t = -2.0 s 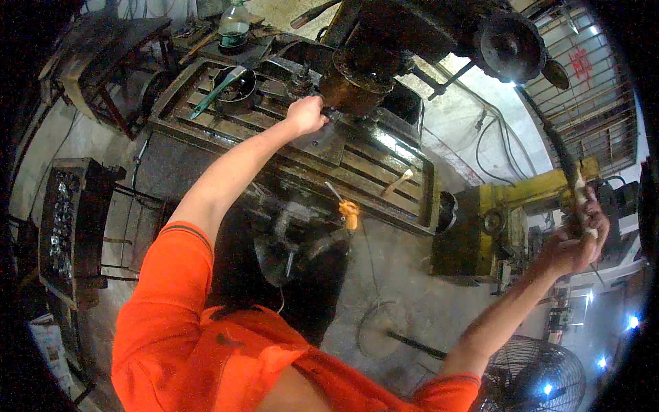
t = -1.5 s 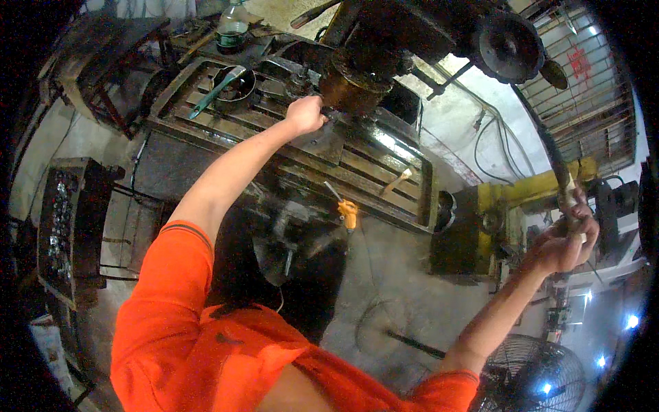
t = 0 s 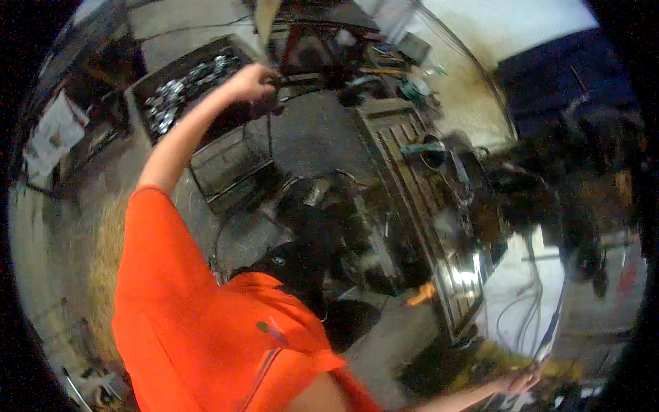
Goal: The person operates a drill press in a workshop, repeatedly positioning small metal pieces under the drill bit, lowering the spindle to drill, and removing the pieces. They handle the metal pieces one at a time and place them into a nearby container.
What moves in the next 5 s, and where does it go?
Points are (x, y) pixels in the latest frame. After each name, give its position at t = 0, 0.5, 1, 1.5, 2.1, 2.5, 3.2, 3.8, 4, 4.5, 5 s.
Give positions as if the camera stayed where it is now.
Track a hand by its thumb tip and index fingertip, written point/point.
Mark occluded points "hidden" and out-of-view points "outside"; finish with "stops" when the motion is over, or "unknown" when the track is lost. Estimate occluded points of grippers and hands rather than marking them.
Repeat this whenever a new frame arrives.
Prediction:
drill press feed lever with black and white handle: (549, 332) (547, 320) (543, 320) (547, 326) (553, 321) (561, 322) (595, 320) stops
orange air blow gun: (423, 294) (423, 294) (423, 294) (423, 294) (423, 294) (423, 294) (423, 294) (414, 282) (421, 281) (448, 263) (460, 259)
small metal block: (274, 85) (177, 94) hidden hidden hidden hidden hidden hidden hidden hidden hidden
small metal block: hidden hidden hidden hidden (229, 58) (337, 147) (318, 156) (336, 164) (348, 185) (352, 193) (371, 194)
left hand: (268, 88)/(272, 73) (180, 104)/(176, 92) (184, 83)/(178, 78) (189, 80)/(182, 78) (229, 46)/(233, 46) (342, 137)/(341, 139) (325, 148)/(325, 149) (343, 153)/(341, 158) (357, 174)/(355, 179) (359, 184)/(359, 188) (371, 185)/(372, 189)
right hand: (531, 373)/(539, 365) (529, 362)/(527, 359) (524, 367)/(526, 358) (523, 372)/(529, 367) (536, 371)/(533, 369) (552, 370)/(548, 364) (602, 365)/(605, 352) (405, 293)/(406, 289) (410, 299)/(412, 295) (439, 283)/(445, 288) (449, 273)/(451, 279)

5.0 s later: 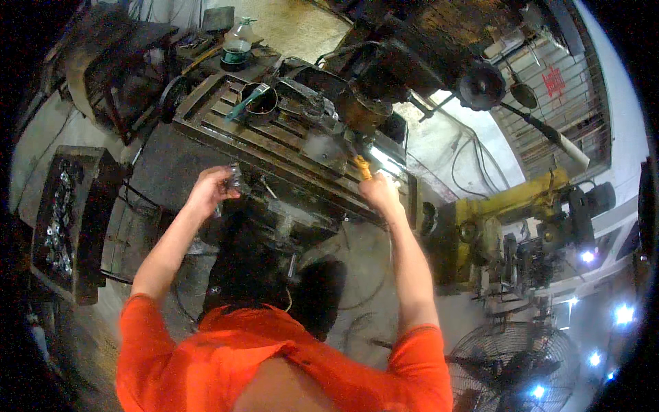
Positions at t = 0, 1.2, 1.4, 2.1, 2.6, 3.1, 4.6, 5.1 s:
drill press feed lever with black and white handle: (545, 129) (545, 129) (545, 129) (545, 129) (551, 126) (517, 154) (504, 156) (508, 161)
orange air blow gun: (362, 167) (348, 189) (366, 203) (349, 214) stops
green-handled brush: (246, 102) (246, 102) (246, 102) (246, 102) (246, 102) (246, 102) (246, 102) (259, 88)
small metal block: (233, 179) (296, 129) (321, 141) (337, 135) (336, 132) (336, 131) (336, 135) hidden
left hand: (227, 173)/(231, 174) (296, 135)/(285, 119) (316, 148)/(316, 133) (332, 145)/(331, 135) (330, 139)/(329, 126) (331, 138)/(322, 130) (304, 126)/(304, 108) (241, 105)/(242, 96)
right hand: (362, 186)/(369, 189) (350, 207)/(346, 201) (364, 218)/(358, 210) (378, 246)/(378, 238) (595, 170)/(592, 153) (553, 213)/(552, 193) (526, 215)/(529, 202) (523, 209)/(529, 196)

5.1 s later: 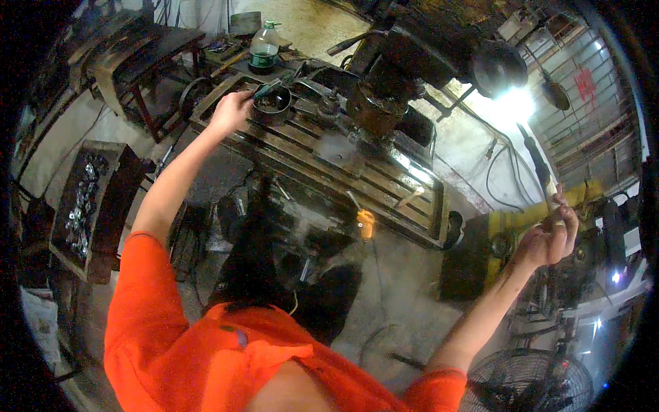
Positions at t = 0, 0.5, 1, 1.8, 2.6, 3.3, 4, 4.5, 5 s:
drill press feed lever with black and white handle: (539, 162) (537, 159) (527, 164) (514, 170) (512, 167) (540, 170) (560, 159) (573, 141) (581, 127)
green-handled brush: (270, 88) (336, 126) (337, 132) (338, 144) (335, 145) (330, 146) (338, 145) (345, 139) (301, 116)
left hand: (252, 105)/(254, 96) (327, 130)/(323, 125) (324, 137)/(324, 132) (321, 148)/(323, 146) (319, 151)/(321, 142) (311, 153)/(311, 141) (319, 151)/(320, 141) (331, 147)/(333, 138) (277, 129)/(285, 115)
right hand: (556, 222)/(562, 206) (555, 223)/(560, 208) (540, 228)/(543, 219) (521, 241)/(518, 231) (518, 245)/(512, 231) (542, 236)/(553, 210) (578, 215)/(577, 210) unknown

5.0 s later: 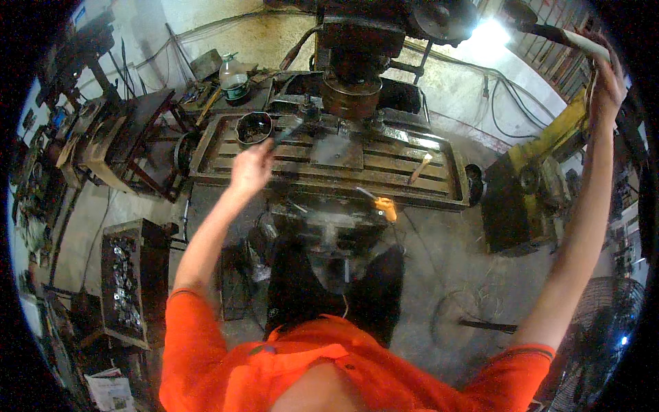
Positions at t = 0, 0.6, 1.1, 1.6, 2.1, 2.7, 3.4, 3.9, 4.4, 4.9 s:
orange air blow gun: (384, 206) (384, 206) (380, 207) (407, 233) (386, 223) (266, 239) (372, 171) (399, 191) (383, 206) (384, 207)
green-handled brush: (285, 135) (240, 137) stops
small metal block: hidden hidden (346, 133) (340, 138) (320, 148) (231, 224) (298, 177) (345, 133) (343, 142) (341, 128)
left hand: (269, 156)/(271, 139) (265, 141)/(267, 133) (351, 137)/(334, 139) (346, 146)/(329, 147) (322, 156)/(316, 141) (235, 233)/(230, 211) (298, 176)/(293, 164) (335, 152)/(347, 146) (345, 151)/(331, 144) (343, 138)/(329, 131)

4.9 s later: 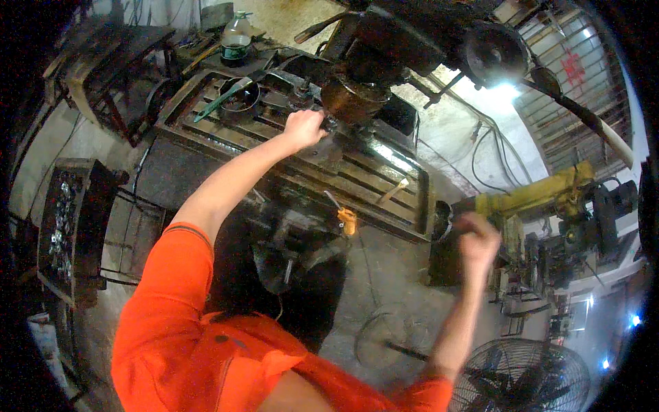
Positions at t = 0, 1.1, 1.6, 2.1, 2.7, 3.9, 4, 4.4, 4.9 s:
drill press feed lever with black and white handle: (583, 114) (551, 143) (544, 153) (536, 158) (517, 146) (501, 160) (504, 157) (521, 163) (534, 162)
small metal block: (328, 124) (328, 122) (328, 125) (311, 121) (64, 207) hidden hidden hidden hidden
small metal block: hidden hidden hidden hidden hidden hidden hidden (62, 210) (96, 166)
left hand: (327, 134)/(315, 122) (326, 132)/(314, 123) (328, 132)/(314, 123) (314, 130)/(316, 111) (68, 210)/(64, 202) (70, 223)/(69, 221) (69, 224)/(68, 223) (65, 213)/(56, 209) (90, 153)/(95, 160)
right hand: (469, 236)/(466, 217) (591, 213)/(588, 201) (573, 220)/(571, 214) (551, 234)/(552, 226) (532, 217)/(539, 207) (512, 228)/(507, 221) (512, 225)/(505, 225) (527, 229)/(521, 236) (544, 219)/(538, 222)

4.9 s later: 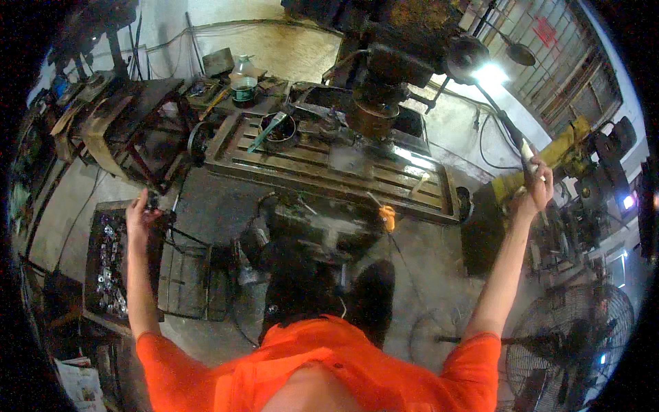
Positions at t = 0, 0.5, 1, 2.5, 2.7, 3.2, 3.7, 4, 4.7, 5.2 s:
drill press feed lever with black and white handle: (512, 128) (520, 118) (548, 88) (542, 74) stops
orange air blow gun: (386, 214) (386, 214) (386, 214) (383, 215) (379, 169) (321, 243) (287, 227) (286, 235) (383, 184) (393, 207)
small metal block: (151, 203) (193, 195) (191, 196) (190, 202) (191, 206) (211, 210) (232, 210) (235, 216) (322, 167) (345, 155)
left hand: (145, 191)/(149, 197) (187, 191)/(190, 192) (184, 191)/(189, 189) (178, 196)/(185, 195) (177, 200)/(185, 199) (203, 204)/(206, 204) (231, 206)/(232, 206) (228, 210)/(229, 207) (324, 168)/(318, 151) (345, 163)/(343, 146)
right hand: (539, 169)/(536, 174) (564, 157)/(555, 158) (595, 99)/(586, 97) (397, 233)/(397, 222) (386, 187)/(395, 186) (344, 260)/(350, 256) (307, 249)/(315, 244) (310, 255)/(315, 250) (391, 205)/(398, 206) (397, 218)/(391, 214)

